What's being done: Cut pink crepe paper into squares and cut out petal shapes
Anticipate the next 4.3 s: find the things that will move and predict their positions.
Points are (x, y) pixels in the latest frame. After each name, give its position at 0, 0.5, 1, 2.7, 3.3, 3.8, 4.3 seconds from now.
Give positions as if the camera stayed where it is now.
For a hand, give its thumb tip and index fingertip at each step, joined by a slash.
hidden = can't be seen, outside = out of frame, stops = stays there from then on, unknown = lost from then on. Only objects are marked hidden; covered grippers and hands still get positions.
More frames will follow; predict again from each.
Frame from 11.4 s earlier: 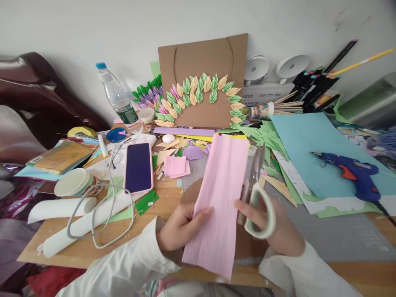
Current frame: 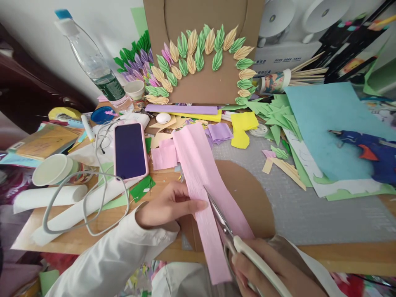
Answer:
pink crepe paper strip: (207, 194) (188, 182) (195, 199) (193, 169) (192, 169) (197, 173) (201, 179)
white-handled scissors: (236, 246) (248, 233) (260, 220) (235, 246) (235, 242) (235, 239) (236, 235)
left hand: (209, 205)/(208, 217) (185, 165)/(186, 165) (193, 172)/(194, 179) (209, 194)/(205, 185) (207, 193)/(204, 183) (212, 204)/(210, 194) (214, 209)/(213, 198)

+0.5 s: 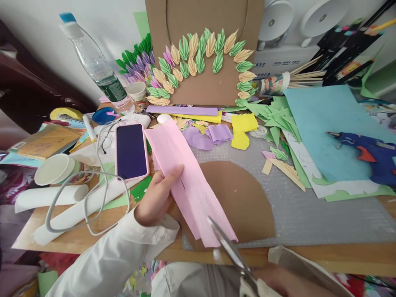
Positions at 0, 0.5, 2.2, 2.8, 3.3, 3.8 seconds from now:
pink crepe paper strip: (189, 181) (195, 199) (193, 169) (193, 169) (198, 173) (202, 179)
white-handled scissors: (248, 233) (260, 220) (235, 245) (235, 242) (235, 238) (236, 234)
left hand: (186, 165)/(187, 166) (194, 172)/(195, 179) (209, 194)/(206, 185) (207, 192)/(205, 184) (213, 203)/(210, 194) (214, 208)/(213, 197)

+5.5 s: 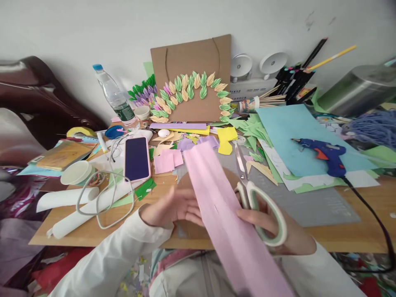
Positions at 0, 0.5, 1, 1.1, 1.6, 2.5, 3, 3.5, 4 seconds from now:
pink crepe paper strip: (228, 227) (253, 278) (213, 170) (219, 167) (201, 163) (196, 169) (199, 162) (193, 160) (160, 146)
white-handled scissors: (249, 191) (241, 198) (244, 180) (244, 182) (230, 156) (223, 167) (224, 168) (227, 165) (209, 201)
left hand: (177, 186)/(210, 200) (192, 241)/(186, 240) (194, 191)/(193, 200) (199, 194)/(199, 199) (200, 173)/(198, 186) (200, 180)/(203, 187) (198, 178)/(192, 190) (191, 171)/(183, 186) (166, 154)/(167, 159)
right hand: (233, 210)/(236, 211) (239, 198)/(233, 212) (239, 178)/(229, 184) (224, 179)/(228, 186) (213, 165)/(219, 168) (209, 182)/(211, 180) (209, 182)/(216, 184) (211, 175)/(217, 178) (216, 212)/(211, 226)

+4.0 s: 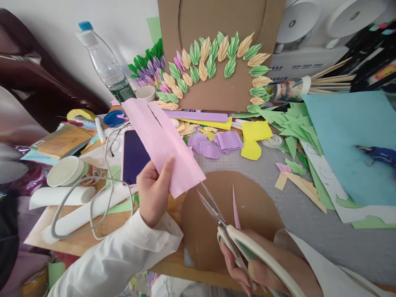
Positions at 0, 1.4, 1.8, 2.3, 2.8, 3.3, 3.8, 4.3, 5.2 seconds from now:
pink crepe paper strip: (165, 146) (185, 160) (185, 160) (185, 161) (186, 161) (194, 168) (194, 168) (200, 172) (202, 177)
white-handled scissors: (231, 235) (228, 228) (227, 227) (227, 228) (228, 228) (230, 225) (230, 224) (233, 223) (234, 221)
left hand: (173, 159)/(174, 164) (189, 171)/(190, 172) (188, 170)/(189, 175) (188, 170)/(189, 175) (188, 168)/(190, 170) (196, 177)/(197, 175) (198, 178)/(196, 170) (206, 183)/(200, 176) (209, 189)/(205, 179)
right hand: (249, 275)/(231, 268) (240, 254)/(230, 256) (220, 258)/(228, 256) (220, 256)/(228, 259) (223, 251)/(228, 253) (232, 244)/(234, 253) (224, 235)/(231, 249) (228, 241)/(234, 251) (228, 231)/(235, 248)

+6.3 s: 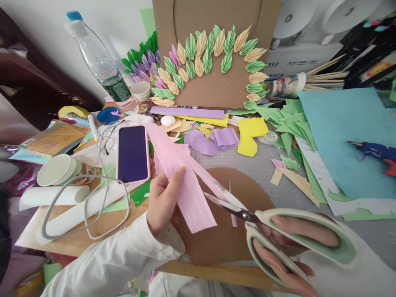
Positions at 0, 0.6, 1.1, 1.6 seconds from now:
pink crepe paper strip: (183, 175) (186, 171) (189, 178) (193, 180)
left hand: (183, 169)/(186, 177) (191, 176)/(195, 191) (188, 173)/(192, 184) (193, 177)/(199, 181)

